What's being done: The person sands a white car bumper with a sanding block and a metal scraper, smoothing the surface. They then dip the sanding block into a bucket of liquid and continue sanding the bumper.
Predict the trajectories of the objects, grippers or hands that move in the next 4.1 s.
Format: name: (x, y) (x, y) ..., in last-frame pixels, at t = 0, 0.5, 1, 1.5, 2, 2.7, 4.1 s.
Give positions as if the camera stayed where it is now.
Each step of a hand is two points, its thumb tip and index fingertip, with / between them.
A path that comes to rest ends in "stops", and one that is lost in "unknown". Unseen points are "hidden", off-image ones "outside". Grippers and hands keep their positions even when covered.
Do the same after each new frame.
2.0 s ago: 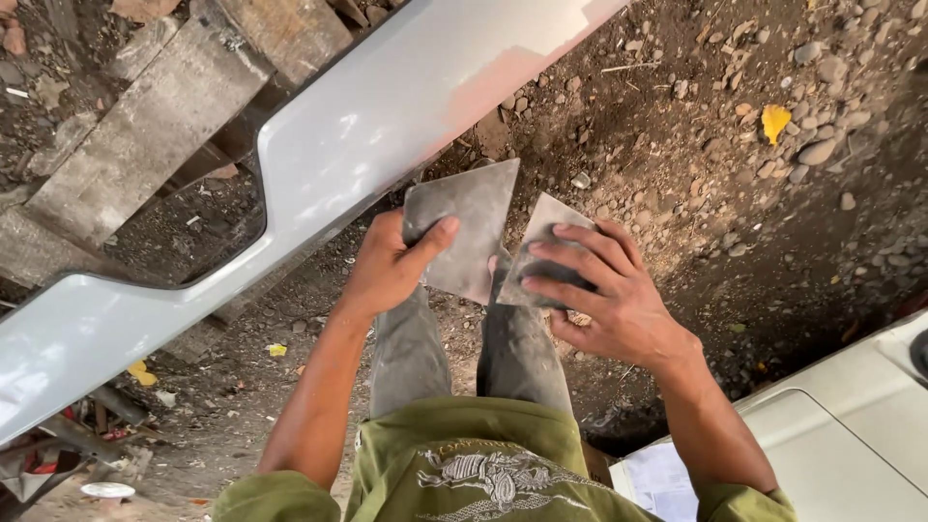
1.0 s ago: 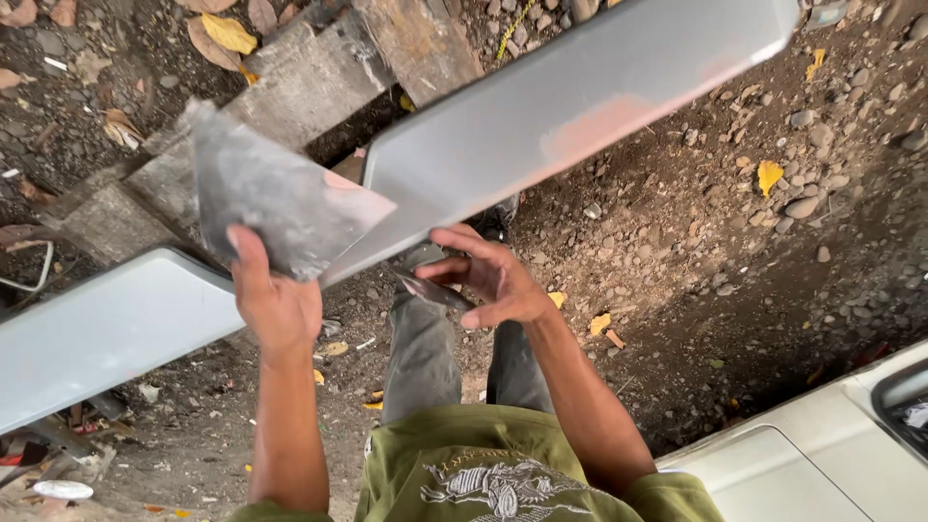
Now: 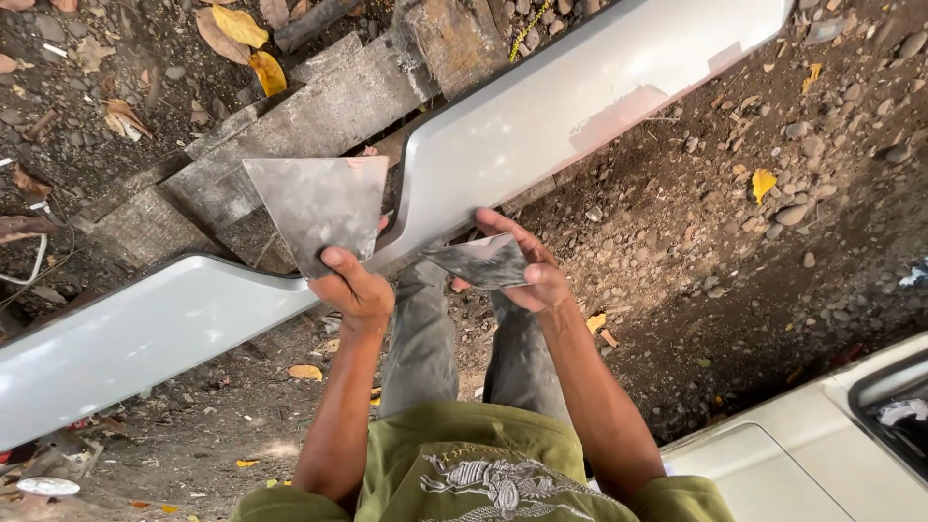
large metal scraper blade: (322, 206) (315, 198) (323, 195) (325, 190) (423, 271) (401, 312) (325, 310)
small dark metal scraper blade: (481, 261) (541, 224) (541, 208) (576, 244) (612, 232) (674, 226) (655, 147)
long white car bumper panel: (341, 280) (341, 280) (341, 280) (341, 280) (341, 280) (335, 273) (301, 250)
left hand: (338, 243)/(362, 221) (297, 242)/(296, 213) (304, 238)/(303, 210) (342, 232)/(357, 251) (393, 277)/(396, 265) (437, 253)/(373, 259) (402, 259)/(334, 248)
right hand: (525, 277)/(475, 217) (515, 264)/(525, 220) (512, 248)/(514, 206) (557, 278)/(572, 238) (617, 257)/(616, 221) (697, 249)/(692, 206) (610, 189)/(633, 150)

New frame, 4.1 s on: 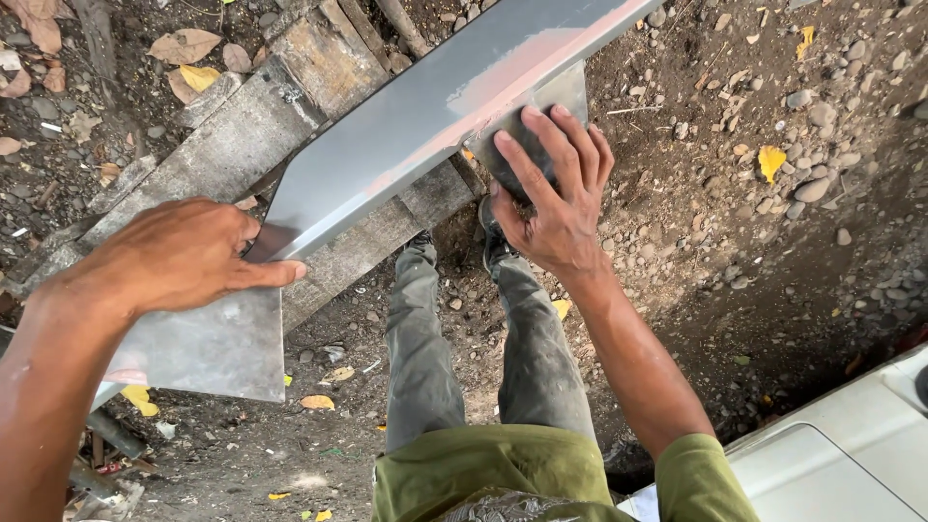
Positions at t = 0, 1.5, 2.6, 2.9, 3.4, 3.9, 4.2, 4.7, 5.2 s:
large metal scraper blade: (210, 341) (217, 335) (222, 341) (224, 341) (230, 340) stops
small dark metal scraper blade: (531, 133) (533, 152) (533, 137) (528, 137) (537, 138) (533, 135) (537, 155) (535, 137) (539, 146)
left hand: (291, 282)/(226, 277) (292, 282)/(219, 285) (302, 291)/(224, 290) stops
right hand: (500, 184)/(501, 139) (510, 211)/(501, 160) (506, 192)/(503, 143) (505, 189)/(495, 139) (511, 190)/(507, 139) (507, 187)/(502, 137) (514, 208)/(510, 158) (511, 190)/(504, 141) (516, 200)/(510, 150)

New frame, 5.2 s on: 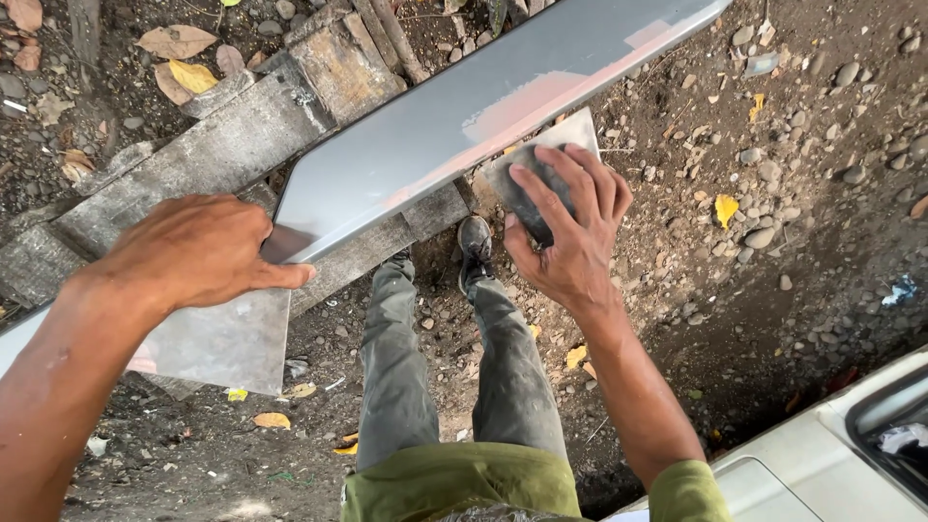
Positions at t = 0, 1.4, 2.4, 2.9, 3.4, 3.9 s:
large metal scraper blade: (220, 336) (218, 339) (217, 336) (214, 335) (229, 338) (311, 333)
small dark metal scraper blade: (542, 171) (510, 178) (536, 177) (536, 164) (457, 222) (515, 259)
long white car bumper panel: (213, 276) (210, 278) (208, 278) (209, 277) (219, 280) (238, 303)
left hand: (303, 290)/(230, 281) (303, 290)/(228, 283) (301, 293)/(226, 286) (300, 294)/(225, 285) (307, 289)/(244, 274) (340, 282)/(297, 280)
right hand: (515, 219)/(516, 173) (487, 226)/(482, 177) (506, 223)/(509, 175) (513, 211)/(511, 162) (439, 270)/(430, 225) (501, 293)/(504, 256)

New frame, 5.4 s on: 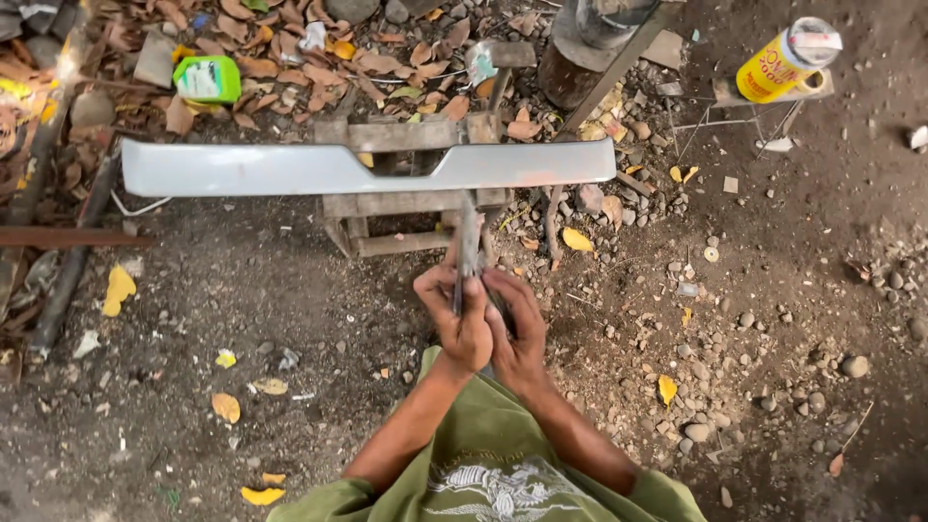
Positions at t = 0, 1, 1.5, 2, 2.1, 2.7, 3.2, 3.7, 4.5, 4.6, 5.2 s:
large metal scraper blade: (465, 254) (449, 321) (482, 275) (497, 284) (500, 291) (521, 318) (486, 317) (468, 310) (463, 303) (473, 306) (485, 318)
small dark metal scraper blade: (481, 276) (493, 330) (524, 290) (584, 276) (585, 288) (557, 382) (575, 299) (567, 313) (560, 305) (561, 298) (552, 308)
left hand: (461, 275)/(452, 268) (435, 353)/(433, 298) (474, 304)/(461, 254) (470, 300)/(473, 275) (474, 306)/(478, 282) (490, 315)/(496, 303) (452, 327)/(458, 306) (437, 326)/(445, 300) (432, 315)/(447, 320) (451, 317)/(459, 312) (482, 325)/(483, 319)
right hand: (489, 308)/(482, 281) (490, 361)/(475, 345) (526, 332)/(510, 316) (579, 300)/(581, 254) (574, 312)/(569, 286) (574, 354)/(563, 357) (584, 326)/(577, 299) (562, 332)/(558, 316) (574, 315)/(548, 316) (567, 321)/(554, 299) (536, 341)/(528, 309)

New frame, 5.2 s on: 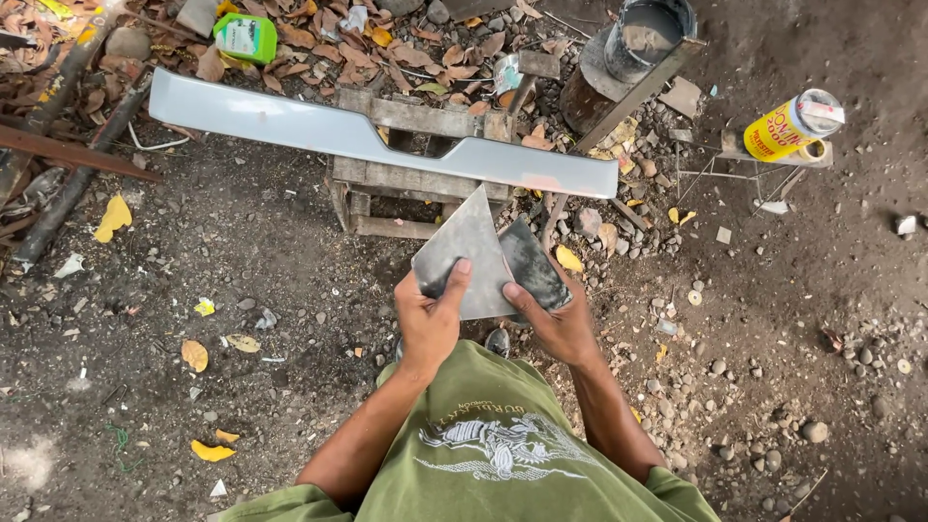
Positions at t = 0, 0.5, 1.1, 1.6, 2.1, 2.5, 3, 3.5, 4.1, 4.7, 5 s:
large metal scraper blade: (467, 261) (470, 254) (408, 211) (451, 252) (459, 261) (455, 253) (466, 283) (428, 262) (484, 297) (477, 272) (538, 281)
small dark metal scraper blade: (531, 267) (535, 265) (533, 253) (482, 276) (508, 303) (476, 307) (486, 270) (509, 300) (503, 288) (485, 330) (545, 271)
left hand: (463, 266)/(465, 264) (467, 262)/(467, 265) (406, 247)/(423, 264) (439, 279)/(440, 240) (441, 255)/(445, 221) (375, 232)/(440, 191) (458, 278)/(474, 228) (446, 287)/(425, 222) (511, 352)/(484, 252) (460, 247)/(480, 218) (498, 245)/(552, 219)
right hand: (511, 294)/(508, 267) (513, 292)/(508, 266) (524, 279)/(510, 257) (466, 300)/(457, 288) (501, 296)/(484, 285) (466, 336)/(443, 314) (477, 293)/(466, 272) (500, 326)/(506, 309) (496, 306)/(496, 271) (497, 335)/(495, 303) (539, 301)/(545, 255)

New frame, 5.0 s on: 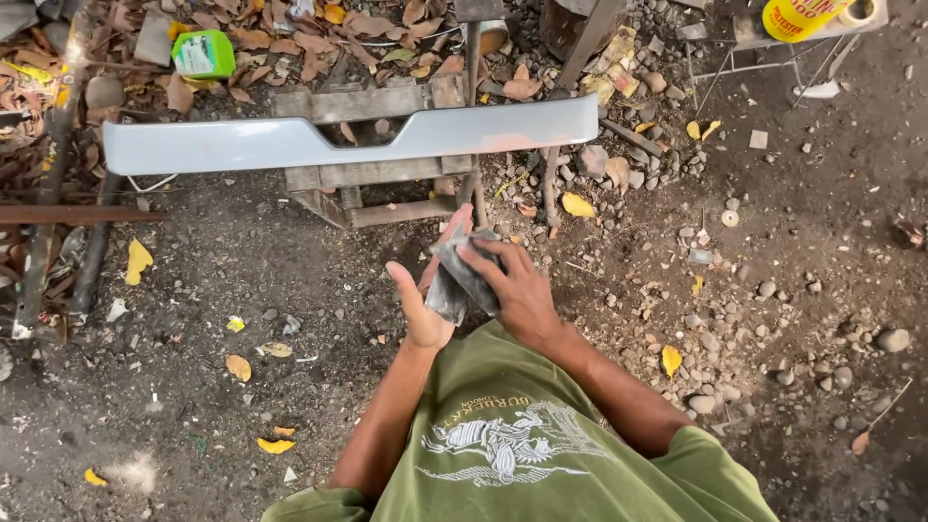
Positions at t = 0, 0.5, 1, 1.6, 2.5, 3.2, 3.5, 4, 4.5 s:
large metal scraper blade: (445, 290) (577, 234) (795, 166) (916, 107) outside outside outside outside outside
small dark metal scraper blade: (470, 268) (577, 228) (703, 218) (891, 64) outside outside outside outside outside
left hand: (382, 266)/(459, 214) (570, 253)/(578, 186) (719, 195)/(717, 197) (879, 73)/(864, 77) outside outside outside (826, 1)/outside outside
right hand: (473, 299)/(461, 253) (577, 256)/(579, 203) (825, 166)/(803, 182) outside outside outside outside outside outside

